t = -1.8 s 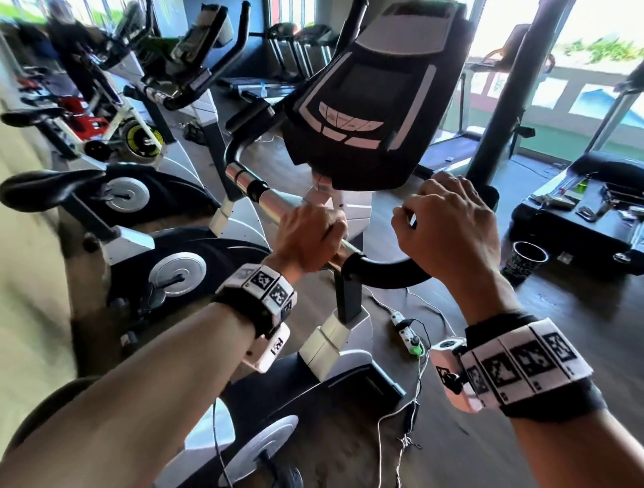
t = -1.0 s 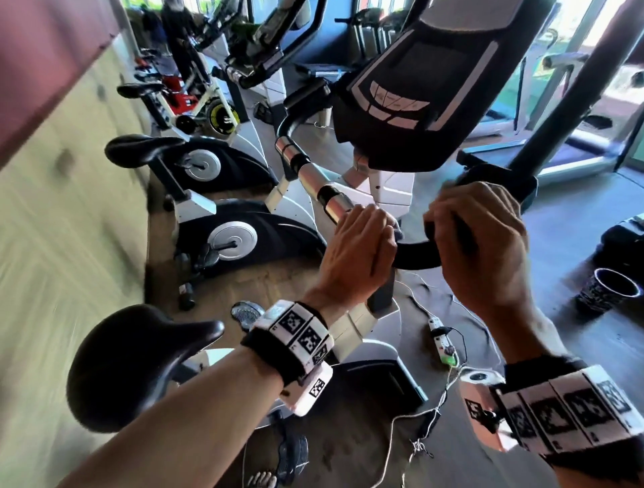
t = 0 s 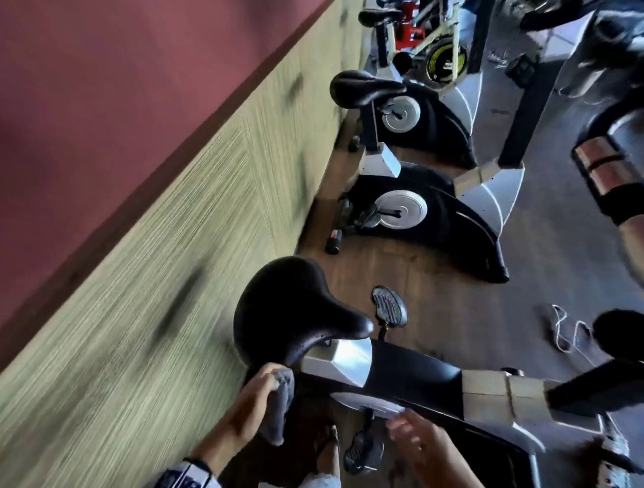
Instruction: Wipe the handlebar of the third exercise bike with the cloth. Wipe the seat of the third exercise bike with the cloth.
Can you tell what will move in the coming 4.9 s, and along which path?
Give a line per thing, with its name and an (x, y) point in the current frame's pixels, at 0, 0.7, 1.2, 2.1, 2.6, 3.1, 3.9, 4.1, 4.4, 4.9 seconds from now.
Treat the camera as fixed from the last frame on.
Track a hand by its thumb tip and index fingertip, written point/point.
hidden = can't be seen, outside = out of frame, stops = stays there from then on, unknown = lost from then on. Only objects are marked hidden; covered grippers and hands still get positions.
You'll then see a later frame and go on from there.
small grey-brown cloth: (278, 405) (310, 298) (298, 277) (270, 288) (297, 278) (308, 281) (317, 273) (335, 297) (327, 290) (332, 296)
left hand: (258, 404)/(274, 406) (308, 289)/(311, 279) (295, 272)/(291, 261) (257, 257)/(261, 258) (266, 261)/(269, 261) (268, 261)/(269, 262) (270, 266)/(270, 263) stops
right hand: (379, 458)/(394, 443) (315, 294)/(318, 282) (303, 298)/(303, 265) (270, 295)/(269, 273) (289, 284)/(309, 268) (299, 285)/(321, 273) (310, 282)/(330, 277) (329, 296)/(341, 301) (323, 293)/(335, 289) (330, 295)/(338, 294)

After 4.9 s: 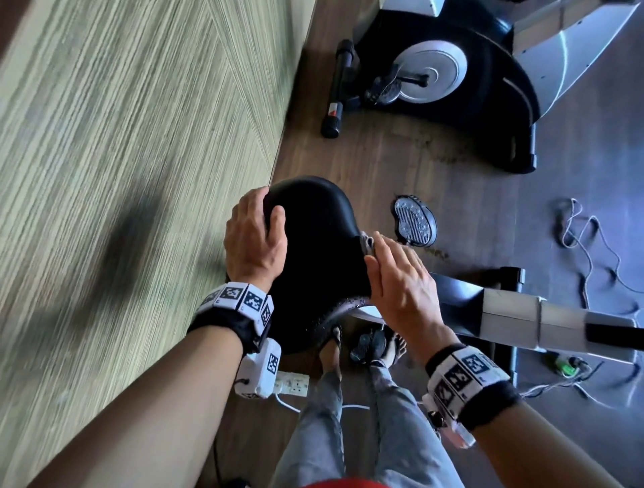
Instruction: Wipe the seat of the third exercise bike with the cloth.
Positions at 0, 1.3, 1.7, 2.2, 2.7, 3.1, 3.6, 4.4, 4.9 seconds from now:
small grey-brown cloth: (368, 247) (349, 227) (347, 223) (331, 236) (350, 216) (314, 192) (329, 203) (277, 239) (274, 245)
left hand: (277, 205)/(266, 190) (280, 203)/(270, 191) (279, 204)/(267, 192) (311, 206)/(300, 189) (352, 195)/(338, 198) (302, 173)/(287, 180) (315, 187)/(308, 183) (254, 189)/(254, 219) (242, 196)/(248, 229)
right hand: (368, 250)/(374, 240) (343, 235)/(363, 216) (339, 232)/(361, 212) (355, 219)/(360, 199) (387, 227)/(387, 221) (374, 227)/(374, 236) (374, 228)/(374, 239) (321, 218)/(335, 188) (320, 219)/(333, 188)

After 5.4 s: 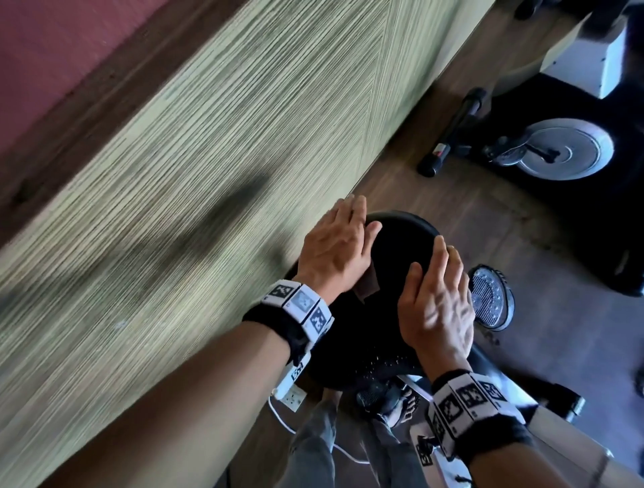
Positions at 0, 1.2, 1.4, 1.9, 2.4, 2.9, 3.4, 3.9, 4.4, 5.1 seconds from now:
small grey-brown cloth: (365, 282) (368, 264) (352, 284) (349, 288) (343, 286) (327, 354) (326, 315) (347, 364) (340, 344) (333, 314)
left hand: (375, 229)/(356, 201) (376, 210)/(355, 223) (348, 230)/(333, 242) (344, 233)/(331, 241) (342, 248)/(330, 223) (347, 320)/(350, 279) (388, 338)/(367, 300) (350, 334)/(346, 296) (322, 319)/(297, 289) (301, 290)/(288, 275)
right hand: (417, 266)/(441, 241) (418, 266)/(442, 240) (417, 266)/(441, 241) (418, 265)/(442, 240) (418, 265)/(442, 240) (418, 270)/(440, 238) (454, 309)/(447, 279) (451, 330)/(446, 289) (445, 324)/(450, 286) (442, 322)/(444, 284)

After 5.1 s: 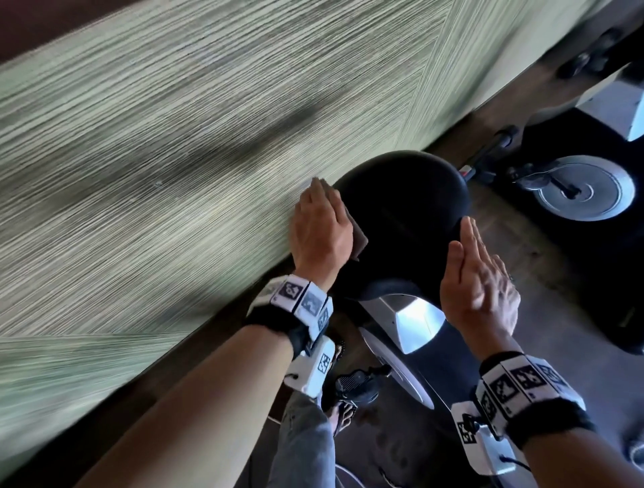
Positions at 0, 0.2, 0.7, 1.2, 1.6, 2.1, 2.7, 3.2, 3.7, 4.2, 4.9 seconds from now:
small grey-brown cloth: (352, 229) (359, 252) (353, 246) (344, 242) (347, 260) (341, 233) (424, 229) (426, 249) (429, 267) (437, 255) (421, 254)
left hand: (331, 192)/(318, 187) (343, 212)/(322, 190) (334, 203)/(318, 185) (336, 205)/(313, 181) (329, 223)/(305, 207) (399, 257)/(384, 222) (376, 200)/(375, 188) (371, 198)/(375, 190) stops
right hand: (458, 244)/(465, 217) (459, 244)/(467, 218) (461, 244)/(467, 218) (462, 243)/(468, 217) (461, 243)/(468, 216) (466, 242)/(469, 216) (379, 252)/(397, 218) (437, 258)/(471, 240) (424, 296)/(450, 249) (386, 273)/(428, 230) (404, 281)/(401, 247)

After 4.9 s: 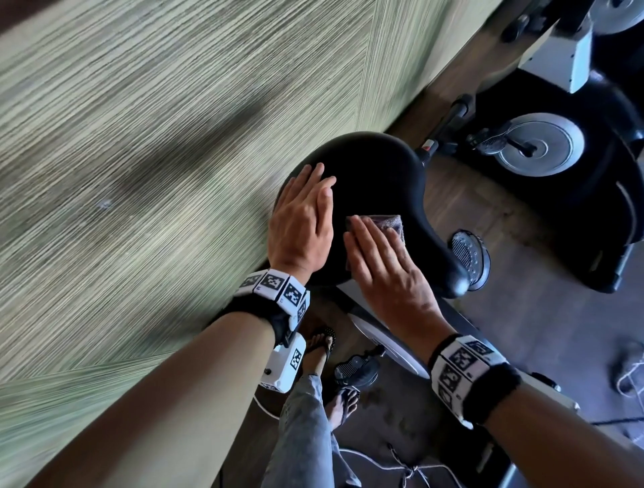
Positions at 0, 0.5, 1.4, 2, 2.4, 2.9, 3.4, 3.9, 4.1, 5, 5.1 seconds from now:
small grey-brown cloth: (380, 231) (419, 253) (438, 261) (406, 234) (488, 280) (442, 254) (472, 235) (412, 255) (414, 278) (377, 264) (355, 272)
left hand: (321, 186)/(328, 176) (321, 187)/(328, 175) (322, 186)/(329, 175) (321, 187)/(330, 176) (320, 187)/(328, 176) (322, 186)/(329, 176) (320, 187)/(330, 176) (419, 262)/(408, 204) (423, 287)/(425, 230) (359, 262)/(376, 229) (336, 271)/(357, 239)
right hand: (368, 260)/(360, 228) (396, 256)/(440, 227) (440, 258)/(447, 249) (392, 259)/(411, 226) (515, 268)/(517, 256) (432, 266)/(453, 242) (452, 246)/(461, 219) (473, 237)/(464, 223) (474, 239)/(465, 227) (431, 239)/(432, 222) (417, 224)/(418, 207)

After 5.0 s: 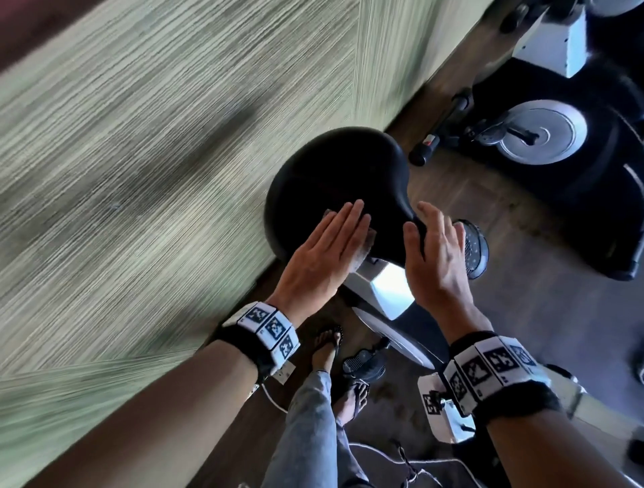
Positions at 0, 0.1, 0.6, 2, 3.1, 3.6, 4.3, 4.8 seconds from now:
small grey-brown cloth: (360, 249) (341, 257) (318, 223) (305, 223) (436, 259) hidden hidden hidden
left hand: (343, 248)/(357, 216) (323, 257)/(340, 226) (336, 220)/(305, 181) (304, 207)/(265, 185) (449, 265)/(413, 247) unknown
right hand: (408, 222)/(412, 207) (393, 209)/(397, 194) (372, 199)/(381, 182) (372, 201)/(381, 183) (506, 256)/(513, 243) unknown

